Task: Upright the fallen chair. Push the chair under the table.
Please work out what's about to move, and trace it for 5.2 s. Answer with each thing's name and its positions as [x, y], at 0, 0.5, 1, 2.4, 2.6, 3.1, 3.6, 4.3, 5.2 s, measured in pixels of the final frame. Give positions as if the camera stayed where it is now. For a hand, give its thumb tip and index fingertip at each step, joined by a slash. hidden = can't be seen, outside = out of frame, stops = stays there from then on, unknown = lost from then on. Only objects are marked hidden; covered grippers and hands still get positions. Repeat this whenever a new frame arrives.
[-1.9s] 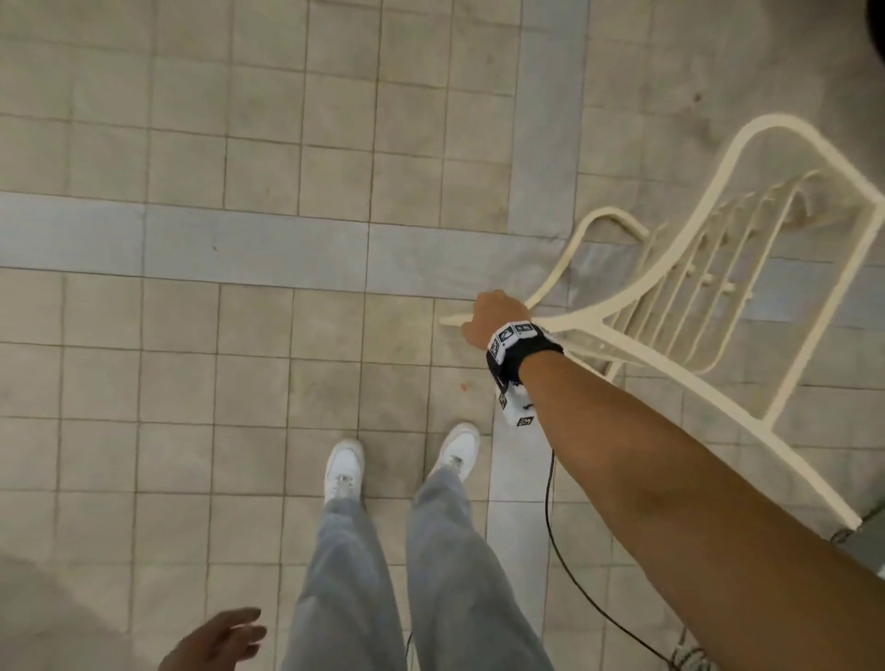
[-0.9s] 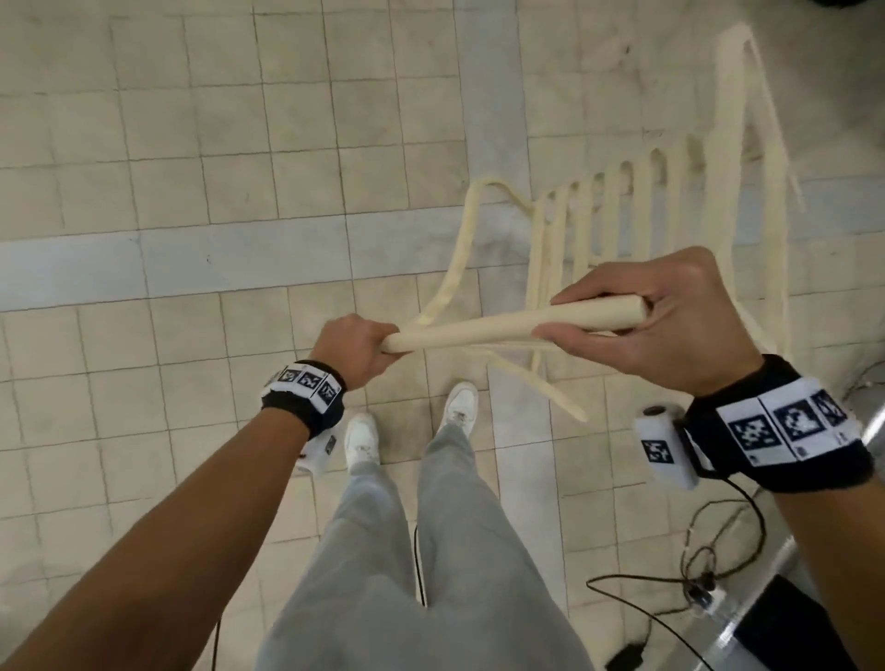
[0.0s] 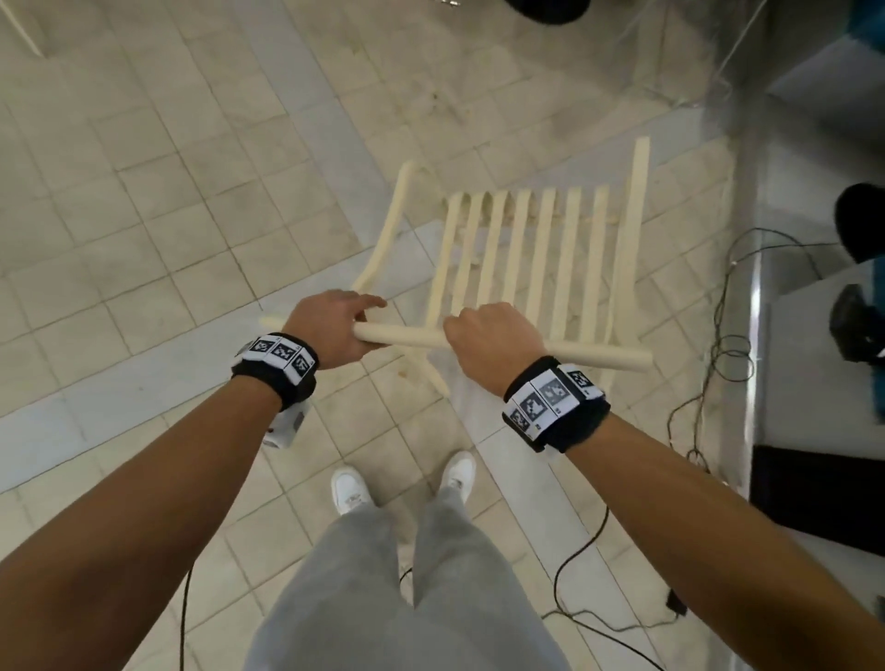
cream slatted armchair: [519, 270] [552, 252] [572, 248] [594, 151] [590, 118] [594, 41] outside outside outside
left hand: [389, 338]/[387, 306] [462, 299]/[452, 296] [491, 297]/[477, 301] [604, 247]/[534, 245] [599, 212]/[531, 209] [607, 130]/[544, 130] [587, 60]/[565, 64] [610, 14]/[578, 19] outside
right hand: [471, 330]/[472, 343] [567, 331]/[570, 328] [591, 327]/[586, 325] [637, 462]/[630, 464] [633, 426]/[623, 426] [633, 382]/[622, 383] [662, 286]/[653, 288] [675, 214]/[665, 215] [673, 112]/[665, 116]

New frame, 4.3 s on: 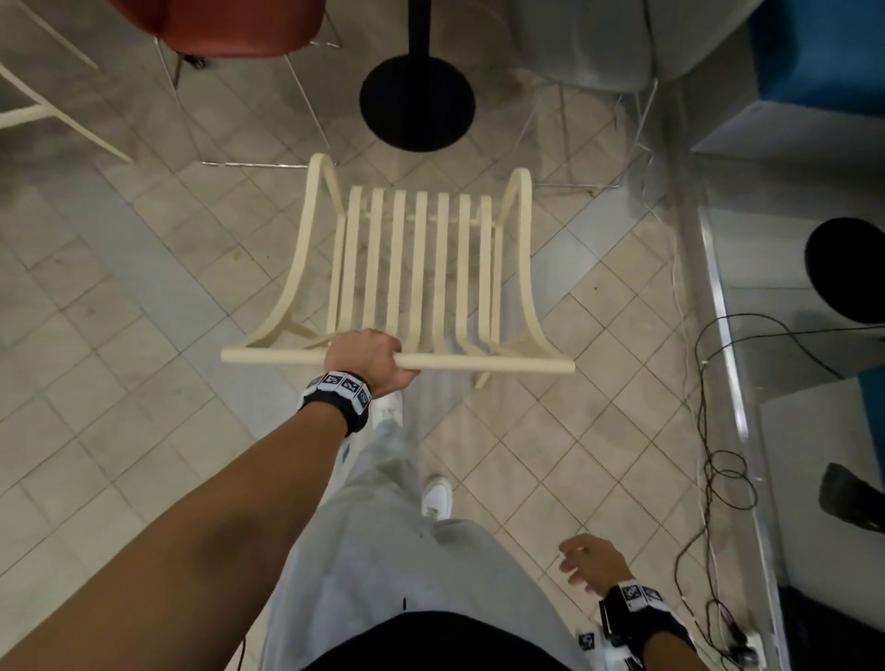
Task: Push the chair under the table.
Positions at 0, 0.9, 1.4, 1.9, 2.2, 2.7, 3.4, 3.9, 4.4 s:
cream slatted armchair: [416, 274] [401, 116] [411, 99] [403, 57] [389, 32] [379, 27] [394, 13] [400, 16] [402, 9]
left hand: [420, 367]/[388, 368] [408, 190]/[392, 193] [403, 174]/[394, 179] [394, 123]/[387, 127] [393, 95]/[374, 109] [322, 82]/[300, 99] [323, 57]/[296, 71] [339, 67]/[312, 87] [347, 62]/[323, 80]
right hand: [571, 558]/[560, 557] [540, 416]/[532, 420] [554, 339]/[545, 343] [538, 306]/[531, 310] [484, 231]/[476, 233] [448, 92]/[476, 110] [454, 85]/[468, 100] [467, 89]/[489, 102] [470, 73]/[494, 93]

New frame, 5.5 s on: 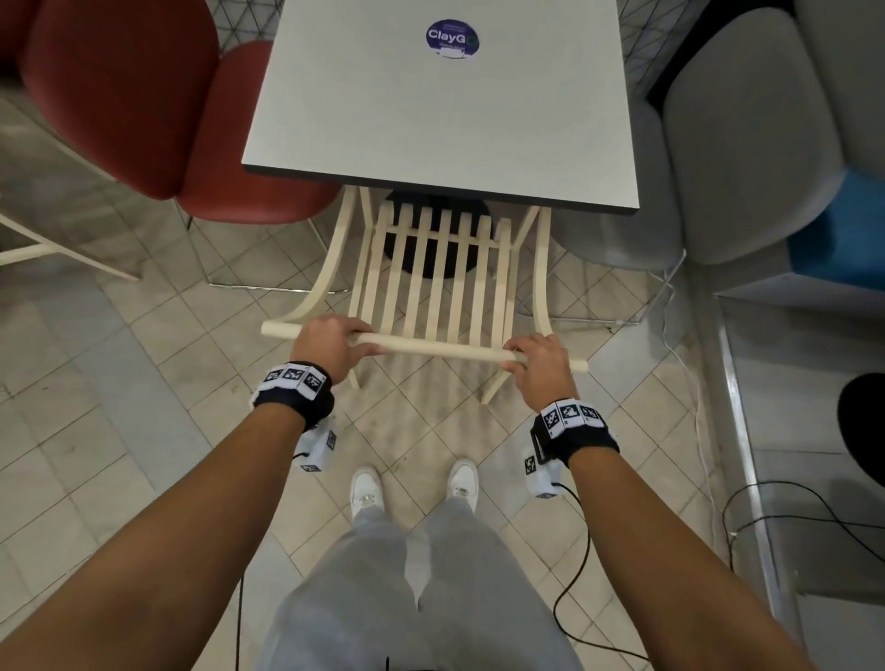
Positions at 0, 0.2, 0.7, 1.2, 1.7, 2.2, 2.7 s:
cream slatted armchair: [436, 279] [435, 281] [426, 283] [429, 272] [430, 261] stops
left hand: [381, 346]/[366, 332] [363, 345]/[352, 329] [363, 359]/[357, 343] [362, 338]/[356, 322] [365, 324]/[356, 309] stops
right hand: [507, 361]/[508, 350] [505, 361]/[507, 352] [504, 365]/[512, 352] [500, 348]/[510, 337] [500, 337]/[509, 327] stops

